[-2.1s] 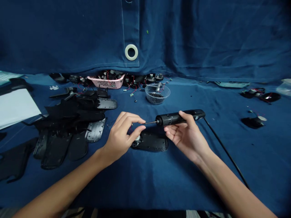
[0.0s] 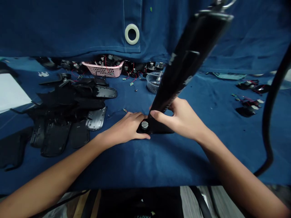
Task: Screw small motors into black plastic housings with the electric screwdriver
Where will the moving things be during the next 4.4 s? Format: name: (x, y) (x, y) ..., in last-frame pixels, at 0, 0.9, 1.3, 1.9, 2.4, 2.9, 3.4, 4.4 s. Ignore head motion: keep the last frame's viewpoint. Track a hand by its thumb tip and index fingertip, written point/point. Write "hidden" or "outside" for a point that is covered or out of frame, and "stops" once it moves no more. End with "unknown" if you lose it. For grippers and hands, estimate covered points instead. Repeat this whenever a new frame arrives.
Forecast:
black electric screwdriver: (182, 64) (173, 63) (167, 79) (167, 84) (166, 83) (167, 83) (168, 81) (169, 82)
right hand: (152, 110)/(153, 108) (147, 95)/(149, 87) (147, 101)/(149, 91) (150, 105)/(145, 91) (153, 105)/(149, 92) (153, 102)/(150, 93) (156, 99)/(152, 94) (158, 103)/(153, 98)

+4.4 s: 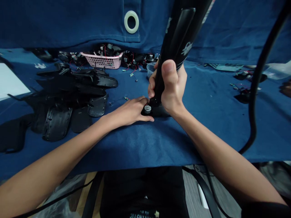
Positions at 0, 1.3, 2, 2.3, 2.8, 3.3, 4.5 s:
black electric screwdriver: (177, 42) (179, 41) (184, 41) (186, 41) (194, 43) hidden (183, 88)
black plastic housing with fitted motor: (156, 111) (157, 111) (157, 111) (158, 111) (160, 110) (160, 110) (152, 91)
left hand: (155, 119)/(149, 106) (155, 120)/(150, 107) (156, 119)/(150, 107) (156, 120)/(150, 106) (156, 120)/(152, 106) (155, 120)/(154, 106) (147, 98)/(145, 76)
right hand: (167, 62)/(159, 70) (154, 57)/(155, 71) (157, 56)/(153, 71) (157, 58)/(150, 74) (151, 101)/(152, 104) (168, 60)/(164, 75) (161, 96)/(152, 86)

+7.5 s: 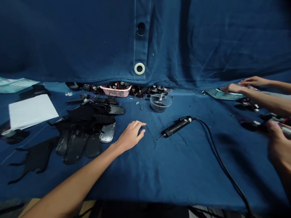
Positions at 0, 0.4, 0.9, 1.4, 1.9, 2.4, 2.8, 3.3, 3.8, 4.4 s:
small motor on black mount with red wires: (267, 126) (181, 148) (166, 154) (166, 145) (165, 141) (164, 146) (169, 143) (165, 145) (159, 144) (158, 144)
black plastic housing with prongs: hidden hidden hidden (99, 110) (140, 130) (138, 133) (138, 133) (140, 135) (139, 141) (144, 142)
left hand: (144, 131)/(147, 126) (123, 132)/(119, 123) (113, 130)/(117, 120) (109, 112)/(114, 111) (138, 129)/(132, 120) (165, 163)/(169, 136) (175, 159)/(172, 132) (146, 143)/(145, 129) (140, 144)/(147, 134) (147, 150)/(152, 133)
right hand: (265, 121)/(290, 112) (181, 153)/(175, 136) (167, 165)/(163, 146) (168, 151)/(172, 144) (170, 147)/(171, 147) (170, 151)/(170, 154) (185, 149)/(186, 147) (165, 153)/(161, 139) (159, 151)/(157, 138) (160, 147)/(159, 141)

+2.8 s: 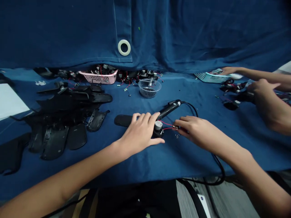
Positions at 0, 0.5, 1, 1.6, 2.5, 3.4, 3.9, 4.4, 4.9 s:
small motor on black mount with red wires: (158, 127) (154, 130) (147, 129) (147, 129) (147, 129) (148, 129) (148, 129) (148, 129) (148, 132)
black plastic housing with prongs: (125, 121) (127, 122) (127, 129) (131, 129) (134, 128) (135, 129) (135, 129) (134, 130) (134, 133)
left hand: (163, 141)/(160, 116) (135, 130)/(133, 115) (129, 131)/(136, 121) (135, 136)/(140, 119) (138, 137)/(143, 129) (139, 137)/(143, 130) (138, 137)/(143, 129) (138, 137)/(144, 130) (138, 141)/(142, 133)
right hand: (173, 131)/(174, 129) (153, 137)/(150, 124) (148, 136)/(145, 123) (148, 132)/(148, 126) (148, 132)/(147, 126) (149, 131)/(147, 126) (145, 139)/(143, 122) (146, 137)/(144, 122) (146, 143)/(143, 125)

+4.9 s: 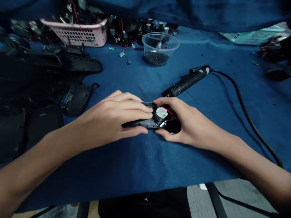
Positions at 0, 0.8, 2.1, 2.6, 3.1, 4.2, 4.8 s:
black electric screwdriver: (187, 81) (187, 81) (195, 66) (199, 67) (212, 61) (212, 62) (203, 67)
tiny black screw: hidden hidden hidden hidden (123, 51) (138, 80) (147, 85)
left hand: (147, 131)/(153, 118) (139, 127)/(152, 118) (157, 57)/(157, 57) (165, 31)/(163, 39) (122, 48)/(137, 55) (133, 83)/(148, 74) (133, 90)/(144, 78)
right hand: (158, 132)/(153, 105) (158, 131)/(155, 105) (191, 62)/(185, 74) (195, 61)/(192, 73) (207, 52)/(199, 71) (201, 56)/(205, 81) (202, 55)/(208, 80)

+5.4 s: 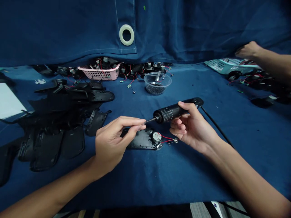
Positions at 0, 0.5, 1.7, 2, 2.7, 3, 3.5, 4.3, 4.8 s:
tiny black screw: (145, 123) (142, 122) (139, 118) (138, 119) stops
left hand: (138, 127)/(143, 123) (134, 124)/(140, 121) (132, 123)/(137, 117) (131, 121)/(136, 117) (130, 122)/(136, 117) (131, 121)/(137, 118) (133, 121)/(140, 114) (131, 122)/(132, 115) (131, 120)/(134, 119)
right hand: (177, 102)/(177, 117) (176, 103)/(174, 117) (175, 105)/(171, 116) stops

